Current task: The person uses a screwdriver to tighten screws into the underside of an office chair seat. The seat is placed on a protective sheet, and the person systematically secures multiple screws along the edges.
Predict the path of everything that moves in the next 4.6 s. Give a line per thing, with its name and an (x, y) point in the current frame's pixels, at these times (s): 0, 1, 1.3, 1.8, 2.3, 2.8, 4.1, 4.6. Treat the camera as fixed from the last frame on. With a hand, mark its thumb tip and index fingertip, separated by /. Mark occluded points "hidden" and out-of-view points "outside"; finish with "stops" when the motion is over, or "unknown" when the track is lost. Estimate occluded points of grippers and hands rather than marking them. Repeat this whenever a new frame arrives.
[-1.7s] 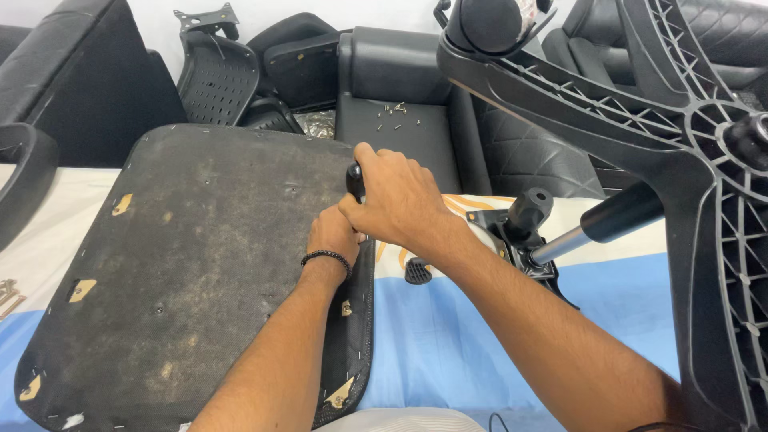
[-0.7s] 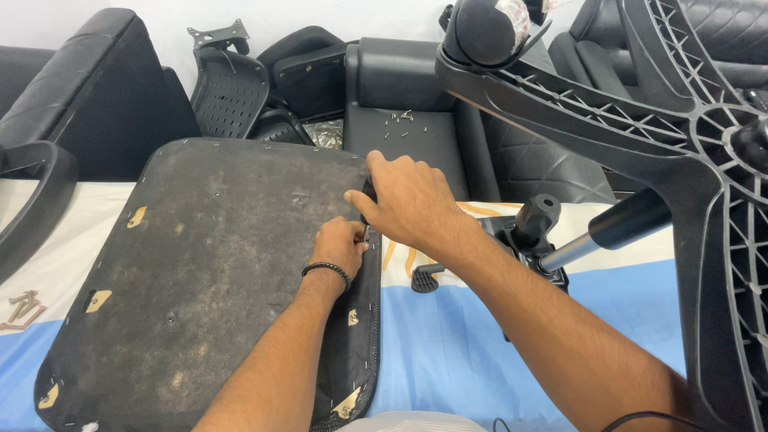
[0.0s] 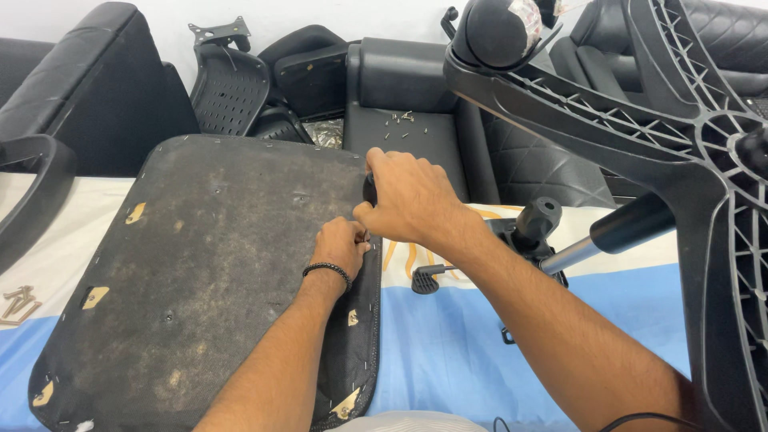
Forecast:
right hand: (373, 208)/(382, 180) (365, 202)/(387, 185) (374, 209)/(387, 186) (362, 195)/(391, 184) (377, 202)/(388, 181) (371, 200)/(381, 177) (370, 205)/(384, 179) (381, 207)/(386, 177)

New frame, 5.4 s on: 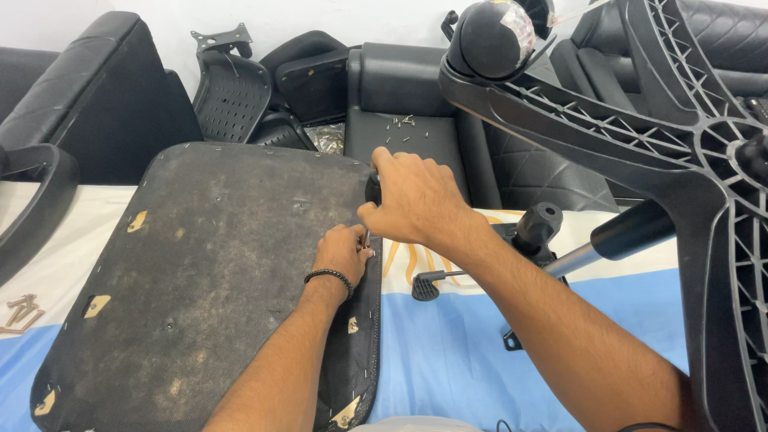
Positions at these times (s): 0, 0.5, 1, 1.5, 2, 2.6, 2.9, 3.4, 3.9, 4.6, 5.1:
right hand: (376, 208)/(388, 179) (358, 206)/(387, 190) (369, 205)/(385, 191) (368, 206)/(393, 199) (360, 208)/(389, 197) (378, 213)/(389, 181) (365, 202)/(385, 185) (361, 205)/(384, 188) (365, 205)/(387, 184) (373, 205)/(386, 179) (373, 202)/(389, 184)

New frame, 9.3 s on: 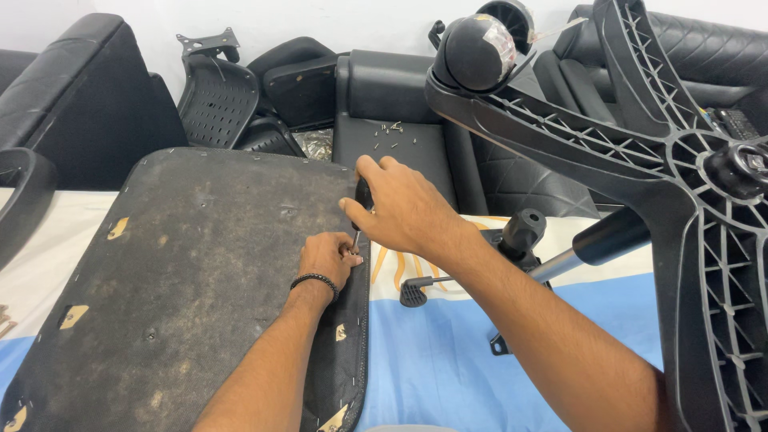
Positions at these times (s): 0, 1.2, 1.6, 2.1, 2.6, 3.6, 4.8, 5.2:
right hand: (348, 205)/(371, 187) (365, 215)/(365, 187) (367, 212)/(374, 185) (363, 215)/(359, 194) (371, 220)/(364, 193) (352, 204)/(373, 182) (358, 208)/(360, 186) (358, 201)/(372, 185)

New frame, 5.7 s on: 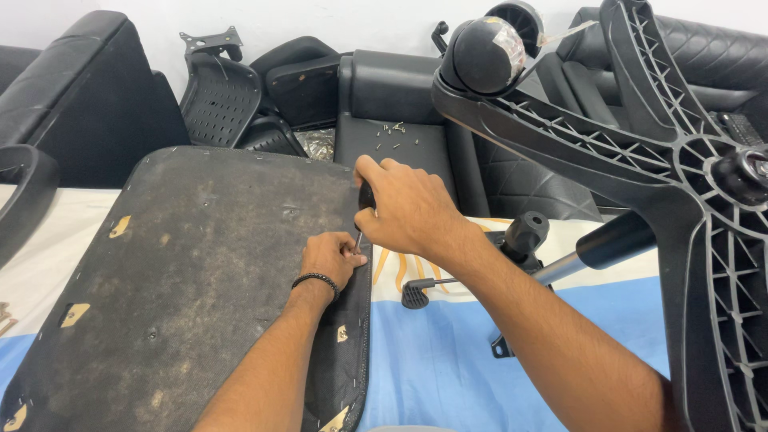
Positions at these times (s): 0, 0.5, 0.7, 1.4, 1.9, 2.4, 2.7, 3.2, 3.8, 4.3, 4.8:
right hand: (370, 215)/(369, 184) (365, 214)/(382, 191) (360, 206)/(376, 187) (352, 205)/(371, 189) (359, 210)/(379, 193) (353, 211)/(378, 190) (366, 215)/(373, 185) (358, 206)/(383, 188) (360, 199)/(378, 185) (360, 210)/(371, 187) (364, 212)/(379, 187)

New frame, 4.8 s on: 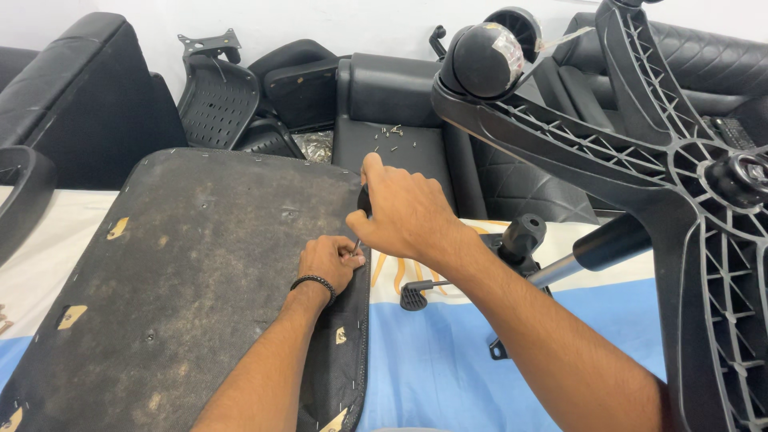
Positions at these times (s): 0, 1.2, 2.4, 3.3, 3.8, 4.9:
left hand: (361, 262)/(359, 258) (361, 263)/(357, 261) (361, 261)/(358, 261) (356, 266)/(354, 255) (353, 268)/(351, 255) (341, 265)/(352, 254)
right hand: (363, 213)/(377, 188) (367, 213)/(379, 187) (357, 210)/(382, 190) (365, 212)/(359, 182) (365, 213)/(374, 187) (364, 206)/(387, 195)

